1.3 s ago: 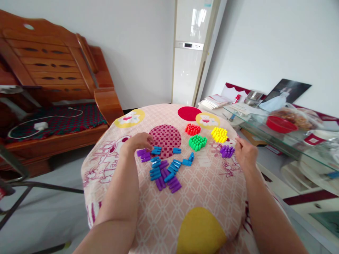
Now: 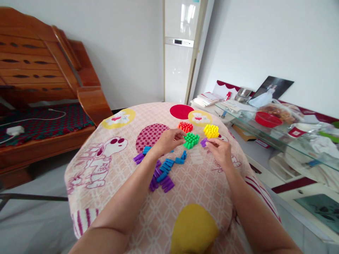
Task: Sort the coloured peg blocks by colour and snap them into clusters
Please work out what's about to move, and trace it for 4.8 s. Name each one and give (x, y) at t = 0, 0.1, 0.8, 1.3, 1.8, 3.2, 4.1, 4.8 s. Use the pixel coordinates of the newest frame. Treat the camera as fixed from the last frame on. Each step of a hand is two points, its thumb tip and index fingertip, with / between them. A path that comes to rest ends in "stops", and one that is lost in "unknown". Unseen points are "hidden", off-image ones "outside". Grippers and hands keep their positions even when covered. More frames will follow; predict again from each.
purple peg block: (204, 143) (211, 141) hidden hidden hidden hidden hidden hidden
purple peg block: (139, 159) (139, 159) (139, 159) (139, 157) (188, 147) (223, 149) hidden hidden
purple peg block: (157, 164) (157, 164) (157, 164) (157, 164) (157, 164) (157, 164) (156, 164) (188, 149)
left hand: (185, 142)/(187, 139) (179, 137)/(180, 134) (146, 152)/(148, 148) (142, 156)/(142, 151) (186, 150)/(184, 143) (153, 136)/(152, 131) (155, 164)/(159, 161) (178, 151)/(178, 147)
right hand: (206, 143)/(205, 142) (213, 141)/(212, 140) (206, 144)/(206, 145) (205, 145)/(203, 146) (191, 149)/(186, 148) (225, 152)/(226, 149) (194, 155)/(195, 159) (192, 149)/(191, 149)

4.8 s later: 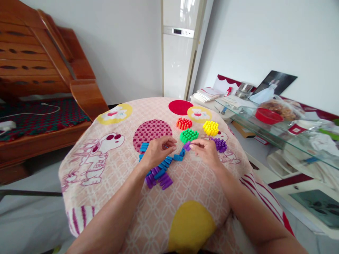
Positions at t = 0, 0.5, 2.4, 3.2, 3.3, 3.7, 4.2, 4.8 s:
purple peg block: (187, 146) (212, 141) hidden hidden hidden hidden hidden hidden
purple peg block: (165, 181) (165, 181) (196, 171) (217, 147) (216, 147) hidden hidden hidden
purple peg block: (156, 171) (156, 171) (156, 171) (156, 171) (156, 171) (156, 171) (153, 173) (178, 155)
left hand: (176, 148)/(176, 144) (172, 145)/(172, 143) (167, 143)/(166, 142) (165, 142)/(164, 141) (163, 141)/(163, 140) stops
right hand: (191, 146)/(190, 146) (213, 142)/(210, 143) (198, 165)/(198, 170) (222, 147)/(220, 149) (219, 145)/(217, 147) (163, 170)/(155, 165) (154, 176)/(149, 172) (181, 155)/(177, 156)

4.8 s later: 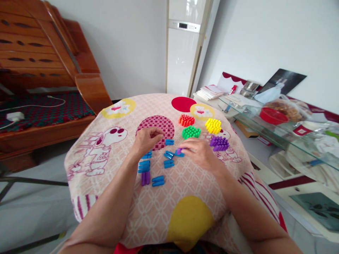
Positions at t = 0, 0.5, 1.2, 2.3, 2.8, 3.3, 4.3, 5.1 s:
purple peg block: (180, 151) (214, 142) (214, 142) (213, 144) hidden hidden hidden hidden
purple peg block: (146, 178) (146, 178) (146, 178) (146, 178) (146, 176) (177, 164) (221, 147) hidden
left hand: (163, 136)/(164, 136) (165, 136)/(164, 136) (163, 136)/(163, 135) (162, 135)/(162, 134) (153, 130)/(153, 130) (156, 132)/(155, 131) (157, 132)/(156, 131) (177, 154)/(180, 152)
right hand: (182, 150)/(178, 152) (217, 141)/(214, 142) (217, 143)/(214, 145) (216, 141)/(211, 143) (151, 191)/(142, 183) unknown

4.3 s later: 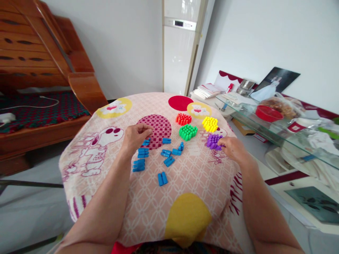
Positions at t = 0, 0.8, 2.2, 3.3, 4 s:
blue peg block: (143, 153) (143, 153) (141, 155) (192, 150) hidden
blue peg block: (181, 147) (182, 145) (194, 147) stops
blue peg block: (176, 152) (177, 152) (184, 159) stops
left hand: (153, 131)/(152, 130) (174, 153)/(177, 150) (145, 152)/(148, 151) (189, 150)/(193, 149) (180, 160)/(185, 156)
right hand: (223, 147)/(217, 146) (181, 149)/(178, 142) (198, 150)/(191, 145) (199, 151)/(190, 148) (199, 153)/(191, 148)

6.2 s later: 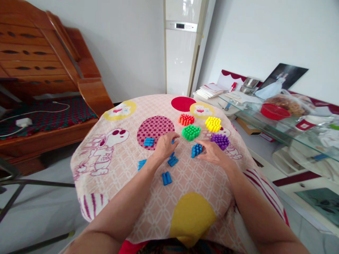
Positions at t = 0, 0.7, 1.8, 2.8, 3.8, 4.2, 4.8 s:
blue peg block: (173, 142) (186, 142) (191, 144) hidden hidden hidden hidden
blue peg block: (172, 155) (172, 155) (172, 155) (169, 155) (190, 148) (190, 148) hidden
left hand: (177, 143)/(180, 140) (185, 146)/(189, 141) (187, 146)/(193, 141) (169, 153)/(172, 150) (187, 144)/(189, 144) (186, 146)/(188, 144) (152, 143)/(151, 141)

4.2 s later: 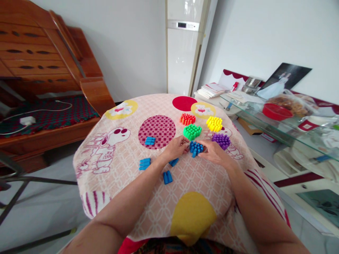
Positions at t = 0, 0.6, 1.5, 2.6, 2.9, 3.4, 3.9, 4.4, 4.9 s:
blue peg block: (150, 141) (152, 140) (187, 146) hidden hidden hidden hidden hidden hidden
blue peg block: (145, 164) (145, 164) (145, 164) (145, 164) (145, 164) (145, 164) (151, 163) (181, 146) (183, 151)
blue peg block: (174, 162) (174, 162) (174, 162) (180, 158) (190, 152) hidden hidden hidden hidden
left hand: (187, 145)/(189, 143) (153, 142)/(152, 140) (182, 145)/(188, 144) (180, 159)/(183, 157) (186, 153)/(189, 151) (169, 148)/(168, 145) (156, 163)/(158, 160) (182, 146)/(183, 142) (185, 145)/(184, 149)

